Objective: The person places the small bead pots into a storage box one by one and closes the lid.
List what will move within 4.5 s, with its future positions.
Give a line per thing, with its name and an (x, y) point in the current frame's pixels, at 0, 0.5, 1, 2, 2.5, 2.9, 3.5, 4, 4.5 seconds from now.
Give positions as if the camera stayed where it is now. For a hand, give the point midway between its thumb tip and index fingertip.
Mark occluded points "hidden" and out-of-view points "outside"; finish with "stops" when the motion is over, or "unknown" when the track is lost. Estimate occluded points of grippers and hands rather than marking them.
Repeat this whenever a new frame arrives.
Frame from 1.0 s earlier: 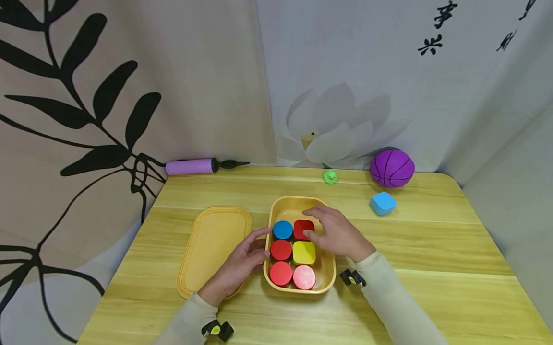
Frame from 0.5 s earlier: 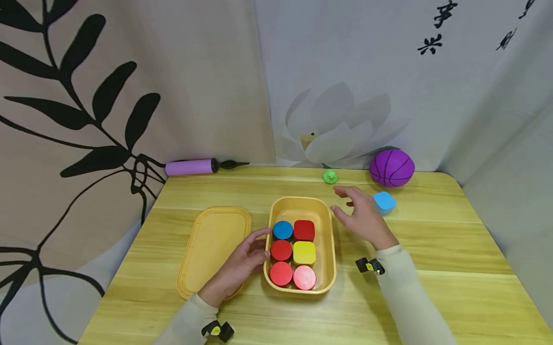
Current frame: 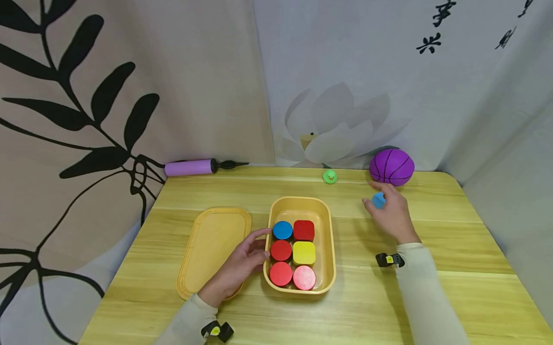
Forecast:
light blue square bead pot: (380, 201) (383, 203) (382, 201) (349, 193) (318, 196) (303, 205) (293, 211) stops
right hand: (361, 191) (379, 191) (377, 198) (342, 191) (311, 196) (297, 206) (289, 213) (288, 216) (298, 217)

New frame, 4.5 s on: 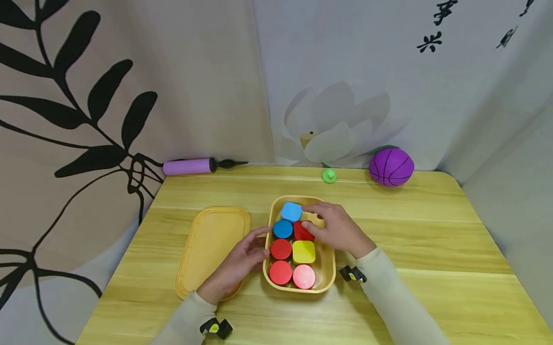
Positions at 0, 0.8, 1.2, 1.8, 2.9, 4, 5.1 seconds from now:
yellow storage box lid: (213, 251) (213, 251) (213, 251) (213, 253) (197, 246) (255, 234) (295, 188)
left hand: (265, 239) (219, 239) (182, 241) (175, 253) (159, 251) (214, 241) (255, 196)
right hand: (297, 217) (246, 236) (226, 240) (227, 244) (223, 243) (286, 201) (332, 194)

